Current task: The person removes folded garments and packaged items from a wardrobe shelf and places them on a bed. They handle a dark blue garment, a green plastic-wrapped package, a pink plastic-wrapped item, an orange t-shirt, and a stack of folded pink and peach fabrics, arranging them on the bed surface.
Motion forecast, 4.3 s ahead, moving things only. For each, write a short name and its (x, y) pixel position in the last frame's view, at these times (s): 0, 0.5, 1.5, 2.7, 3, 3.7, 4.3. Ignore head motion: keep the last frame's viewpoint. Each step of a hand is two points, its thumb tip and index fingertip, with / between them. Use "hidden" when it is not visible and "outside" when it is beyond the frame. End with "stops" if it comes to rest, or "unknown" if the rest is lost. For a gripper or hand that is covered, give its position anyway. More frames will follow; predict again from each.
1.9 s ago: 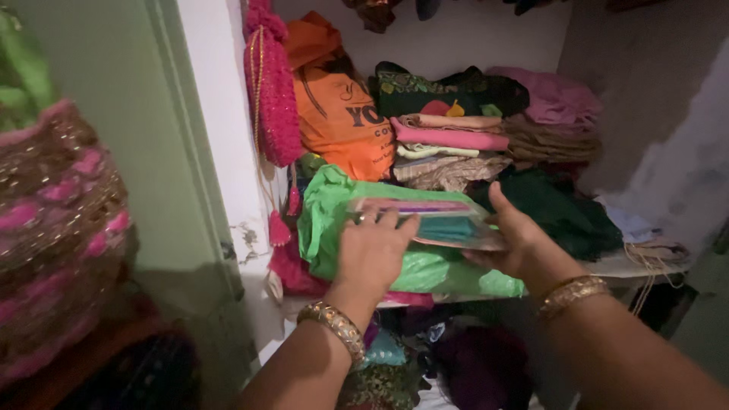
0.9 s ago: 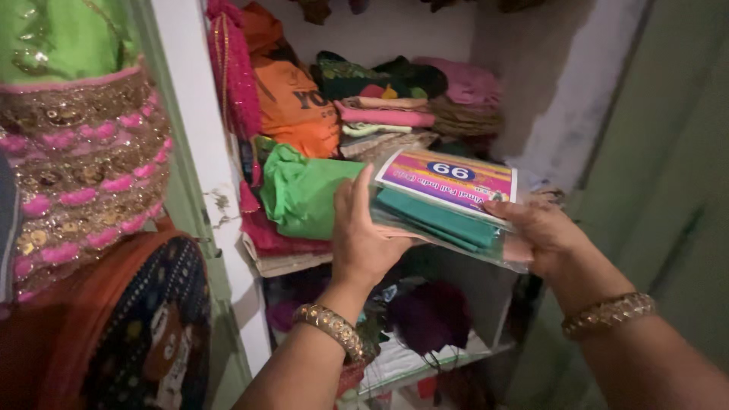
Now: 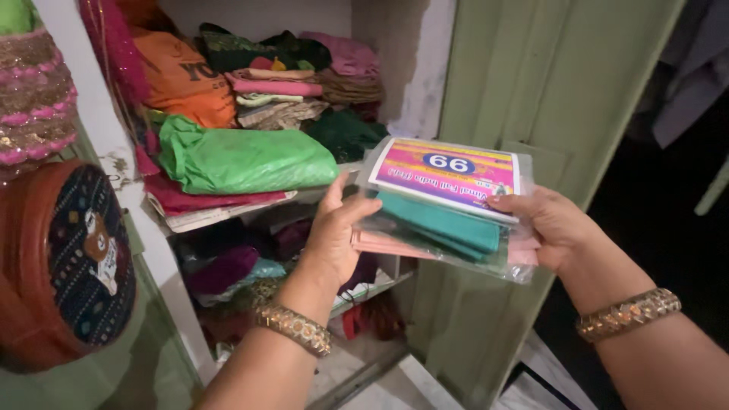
clear packets of teal and peach fabric with 66 label: (447, 205) (492, 266) hidden hidden hidden hidden hidden
left hand: (372, 204)/(363, 171) (403, 221)/(422, 219) outside unknown
right hand: (491, 199)/(481, 190) (566, 277)/(554, 253) unknown

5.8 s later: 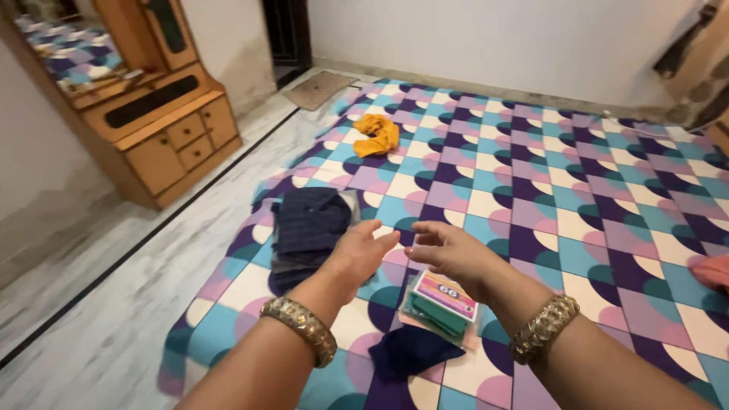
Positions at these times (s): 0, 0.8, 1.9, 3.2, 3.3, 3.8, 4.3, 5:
left hand: (398, 232)/(380, 223) (37, 348)/(67, 307) unknown
right hand: (409, 250)/(414, 229) (73, 352)/(86, 298) unknown

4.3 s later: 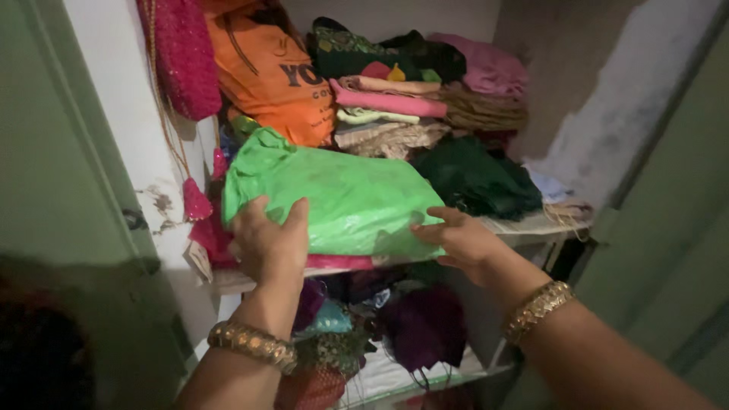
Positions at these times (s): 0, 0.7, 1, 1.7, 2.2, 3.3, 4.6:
green plastic-wrapped package: (336, 202) (343, 199) (354, 204) (370, 208) (403, 227) hidden hidden
left hand: (305, 206)/(263, 200) (267, 199)/(252, 209) (294, 201)/(289, 207) (322, 198)/(320, 182) (317, 215)/(328, 189) outside unknown
right hand: (415, 228)/(429, 213) (415, 214)/(433, 203) (427, 214)/(458, 209) (462, 207)/(461, 211) (532, 227)/(530, 222) unknown

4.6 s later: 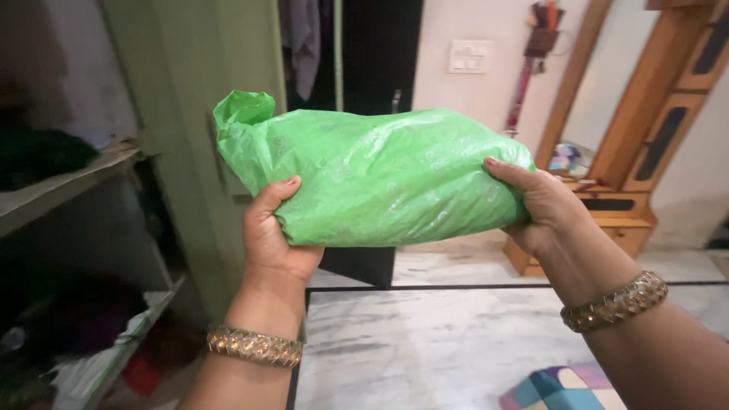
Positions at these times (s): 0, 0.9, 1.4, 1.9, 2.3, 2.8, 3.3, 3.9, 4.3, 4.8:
green plastic-wrapped package: (378, 177) (646, 231) outside outside outside outside outside outside outside outside
left hand: (294, 182)/(301, 153) (614, 226)/(609, 189) outside outside outside outside outside outside outside outside
right hand: (491, 161)/(486, 155) outside outside outside outside outside outside outside outside outside

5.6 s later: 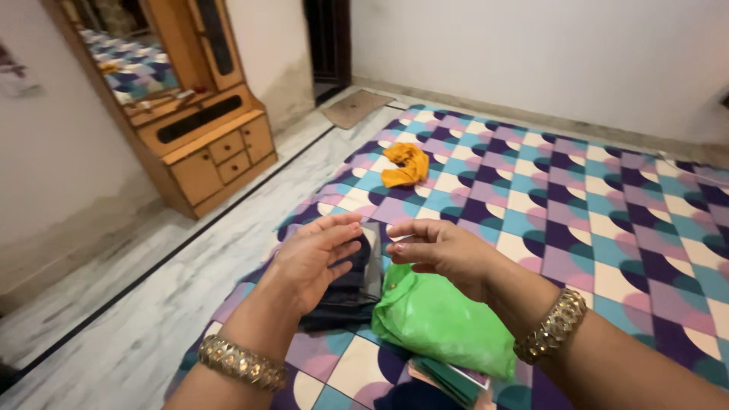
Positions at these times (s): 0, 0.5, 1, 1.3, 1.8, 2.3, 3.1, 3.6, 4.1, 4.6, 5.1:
left hand: (353, 228)/(360, 220) (192, 283)/(210, 263) outside unknown
right hand: (398, 249)/(390, 237) (261, 289)/(255, 273) outside outside unknown

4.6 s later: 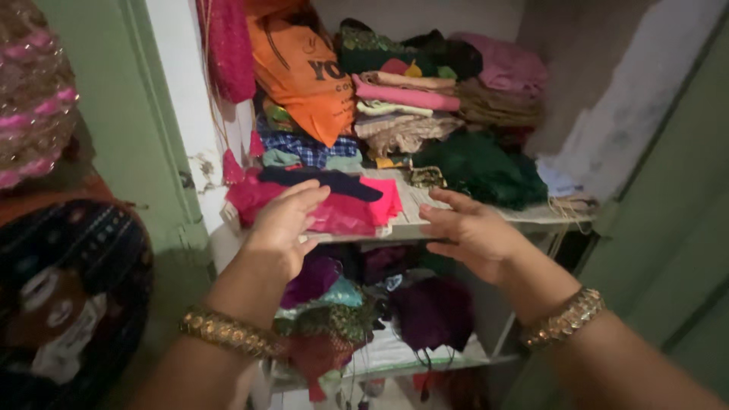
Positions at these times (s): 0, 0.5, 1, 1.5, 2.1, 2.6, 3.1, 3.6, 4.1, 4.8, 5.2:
pink plastic-wrapped item: (325, 207) (323, 212) (321, 208) (327, 205) (328, 211) (328, 211) (328, 211) (328, 211) (339, 220) (348, 229) (350, 237)
dark blue folded garment: (325, 182) (325, 182) (325, 182) (325, 182) (333, 176) (329, 171) (333, 174) (329, 187) (346, 191) (355, 201) (359, 206)
left hand: (324, 191)/(317, 181) (298, 188)/(277, 184) (319, 227)/(300, 175) (332, 201)/(318, 195) (303, 181)/(299, 155) (295, 169)/(297, 164) (288, 164)/(299, 155) (314, 197)/(279, 173) (313, 196)/(278, 175) (303, 193)/(276, 211) (311, 201)/(265, 216)
right hand: (426, 211)/(429, 195) (406, 192)/(412, 183) (378, 184)/(382, 176) (376, 167)/(384, 160) (355, 191)/(362, 160) (364, 168)/(359, 165) (369, 170)/(364, 165) (358, 177)/(374, 165) (384, 192)/(404, 186) (391, 197)/(407, 215) (394, 204)/(401, 223)

